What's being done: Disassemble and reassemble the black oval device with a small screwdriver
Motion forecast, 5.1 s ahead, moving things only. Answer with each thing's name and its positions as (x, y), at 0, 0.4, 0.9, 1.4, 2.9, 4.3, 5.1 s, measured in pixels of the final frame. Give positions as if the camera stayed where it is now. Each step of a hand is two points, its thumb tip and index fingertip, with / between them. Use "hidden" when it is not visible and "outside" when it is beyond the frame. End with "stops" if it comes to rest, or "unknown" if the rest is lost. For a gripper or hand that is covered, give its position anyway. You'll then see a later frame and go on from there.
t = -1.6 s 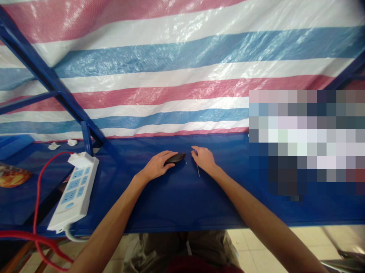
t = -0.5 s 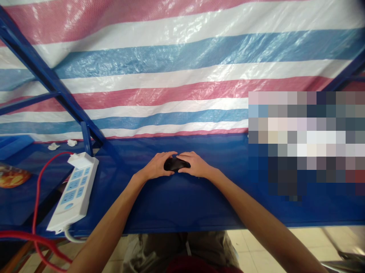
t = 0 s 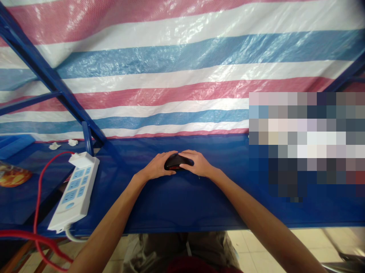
black mouse top shell: (179, 160) (176, 156) (175, 155) (175, 153) stops
small orange and green circuit board: hidden (175, 166) (175, 166) (176, 163) (178, 156) stops
left hand: (176, 172)/(177, 152) (170, 155)/(173, 150) (168, 153)/(165, 148) (173, 165)/(171, 160) (175, 159)/(176, 150) (176, 158)/(176, 149) (177, 161)/(177, 151)
right hand: (181, 165)/(178, 155) (182, 158)/(178, 148) (186, 156)/(181, 151) (185, 155)/(181, 150) (183, 157)/(181, 158) (183, 156)/(181, 152) (184, 155)/(189, 164)

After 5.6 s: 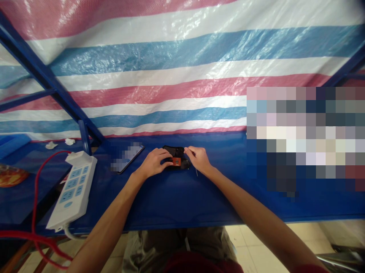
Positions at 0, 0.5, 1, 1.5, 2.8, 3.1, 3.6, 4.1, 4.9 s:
black mouse top shell: (174, 151) (174, 152) (176, 151) (176, 151) (176, 161) stops
left hand: (174, 163)/(173, 159) (174, 166)/(172, 162) (174, 164)/(173, 160) (172, 159)/(172, 144) (173, 169)/(175, 150) stops
right hand: (185, 148)/(185, 156) (184, 151)/(183, 154) (185, 153)/(182, 152) (186, 146)/(185, 148) (180, 167)/(174, 156) stops

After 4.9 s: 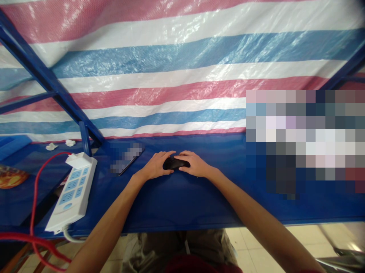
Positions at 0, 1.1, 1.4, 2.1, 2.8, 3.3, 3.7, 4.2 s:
right hand: (180, 168)/(174, 158) (180, 168)/(174, 157) (181, 168)/(174, 158) (179, 168)/(173, 157) (179, 161)/(178, 156) (191, 159)/(190, 161) (188, 172)/(189, 171) (186, 173)/(187, 171)

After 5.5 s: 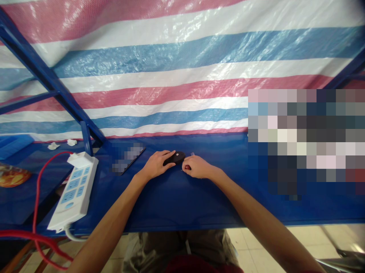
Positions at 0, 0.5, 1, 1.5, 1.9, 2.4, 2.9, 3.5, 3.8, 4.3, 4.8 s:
small red and purple screwdriver: (193, 155) (193, 155) (193, 155) (193, 155) (193, 155) (193, 155) (193, 155) (197, 166) (197, 148) (191, 151) (190, 151)
tiny silver screw: (183, 168) (181, 170) (180, 167) (185, 157) (185, 158) (185, 158) (185, 158) hidden hidden hidden hidden
right hand: (187, 170)/(186, 173) (182, 172)/(183, 172) (183, 168)/(183, 170) (186, 157)/(185, 159) (186, 158)/(185, 160) (186, 158)/(184, 158) (187, 159)/(185, 158) (192, 155)/(190, 149) (202, 141)/(204, 130) (193, 148)/(191, 138) (194, 149)/(191, 139)

